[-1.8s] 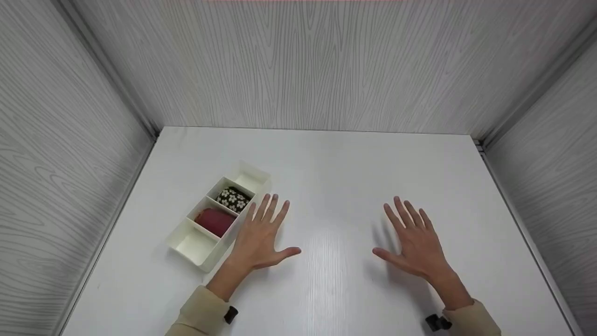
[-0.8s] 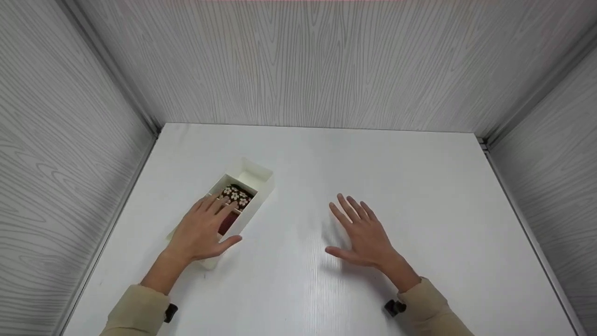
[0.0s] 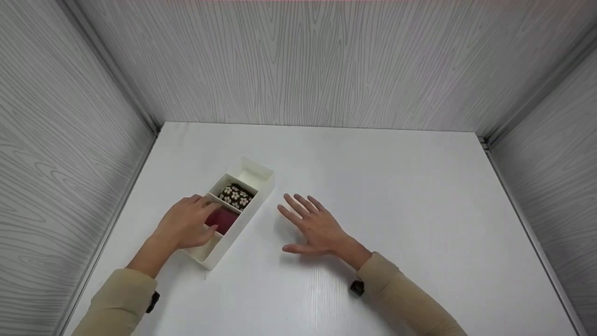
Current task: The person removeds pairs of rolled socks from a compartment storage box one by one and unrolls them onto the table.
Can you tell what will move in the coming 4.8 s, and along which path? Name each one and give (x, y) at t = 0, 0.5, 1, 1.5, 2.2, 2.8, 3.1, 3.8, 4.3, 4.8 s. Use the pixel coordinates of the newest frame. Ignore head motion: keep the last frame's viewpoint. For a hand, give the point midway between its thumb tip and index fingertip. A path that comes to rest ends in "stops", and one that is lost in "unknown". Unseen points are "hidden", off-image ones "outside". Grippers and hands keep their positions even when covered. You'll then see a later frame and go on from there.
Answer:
maroon striped sock: (222, 219) (222, 219) (222, 219) (226, 220) (229, 219) (231, 220) (231, 220) (230, 218) (229, 213) (231, 210)
maroon striped sock: (222, 219) (222, 219) (222, 219) (226, 220) (229, 219) (231, 220) (231, 220) (230, 218) (229, 213) (231, 210)
left hand: (214, 211) (215, 213) (219, 215) (221, 215) (224, 221) (225, 223) (221, 220) (219, 211) (217, 207) (219, 203)
right hand: (277, 222) (264, 213) (258, 206) (256, 204) stops

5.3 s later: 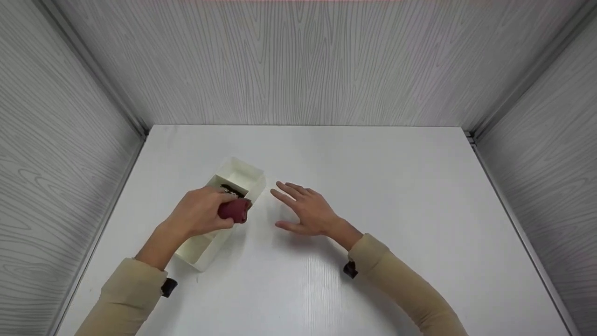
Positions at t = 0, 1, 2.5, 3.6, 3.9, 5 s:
maroon striped sock: (235, 210) (283, 226) (294, 233) (296, 236) (295, 238) (291, 248)
maroon striped sock: (235, 210) (283, 226) (294, 233) (296, 236) (295, 238) (291, 248)
left hand: (230, 206) (278, 222) (290, 229) (293, 232) (290, 234) (276, 245)
right hand: (270, 202) (289, 221) (296, 227) (298, 232) (299, 232) (296, 243)

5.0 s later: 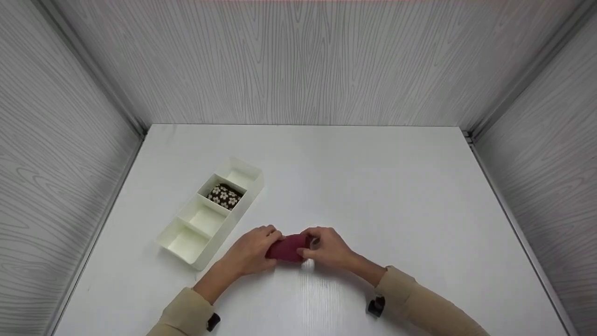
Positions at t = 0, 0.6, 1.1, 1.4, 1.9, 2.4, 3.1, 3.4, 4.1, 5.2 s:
left hand: (275, 244) (277, 245) (277, 240) (278, 236) (278, 234) (278, 228) (281, 219) (281, 217) stops
right hand: (294, 242) (294, 240) (292, 246) (293, 239) (294, 231) (295, 225) (295, 222) (294, 225) (292, 218) (294, 216)

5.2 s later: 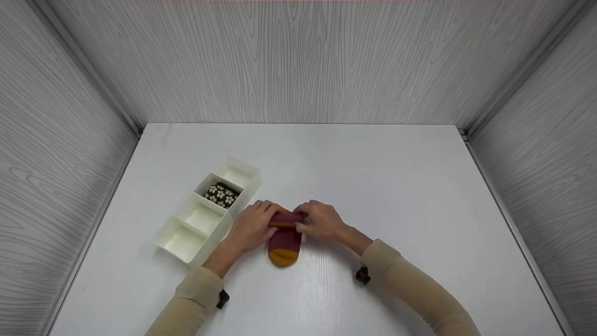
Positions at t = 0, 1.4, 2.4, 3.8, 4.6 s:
left hand: (277, 213) (283, 194) (278, 197) (285, 191) (280, 193)
right hand: (292, 215) (297, 203) (294, 200) (297, 199) (298, 193)

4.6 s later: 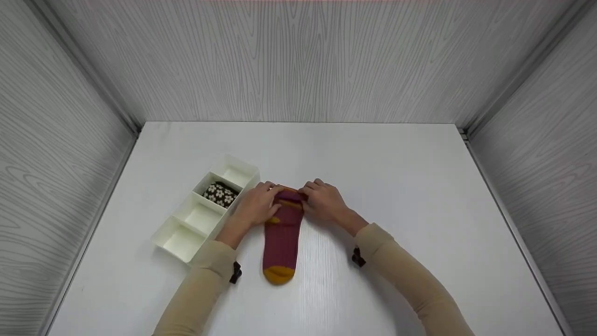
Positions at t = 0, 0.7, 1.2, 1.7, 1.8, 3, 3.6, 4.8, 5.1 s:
left hand: (279, 192) (279, 190) (279, 185) (279, 184) (279, 184) (274, 204) (273, 206) (274, 233) (274, 245)
right hand: (297, 193) (296, 192) (296, 191) (295, 191) (295, 191) (299, 181) (299, 174) stops

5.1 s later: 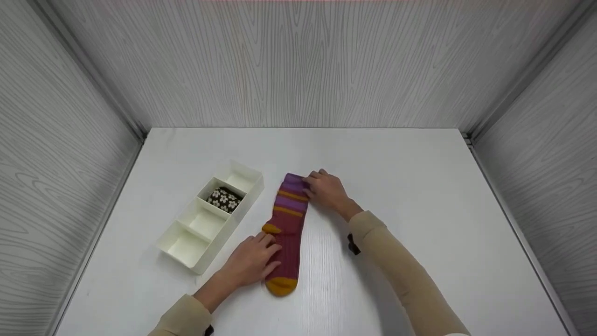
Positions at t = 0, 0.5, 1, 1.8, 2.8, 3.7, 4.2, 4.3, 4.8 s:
maroon striped sock: (285, 232) (286, 232) (286, 231) (286, 232) (301, 229) (323, 231) stops
left hand: (277, 250) (283, 270) (284, 283) (284, 281) (305, 281) (329, 279) (328, 281) (328, 281) (319, 271)
right hand: (300, 181) (298, 180) (297, 181) (300, 181) (311, 171) (332, 174) stops

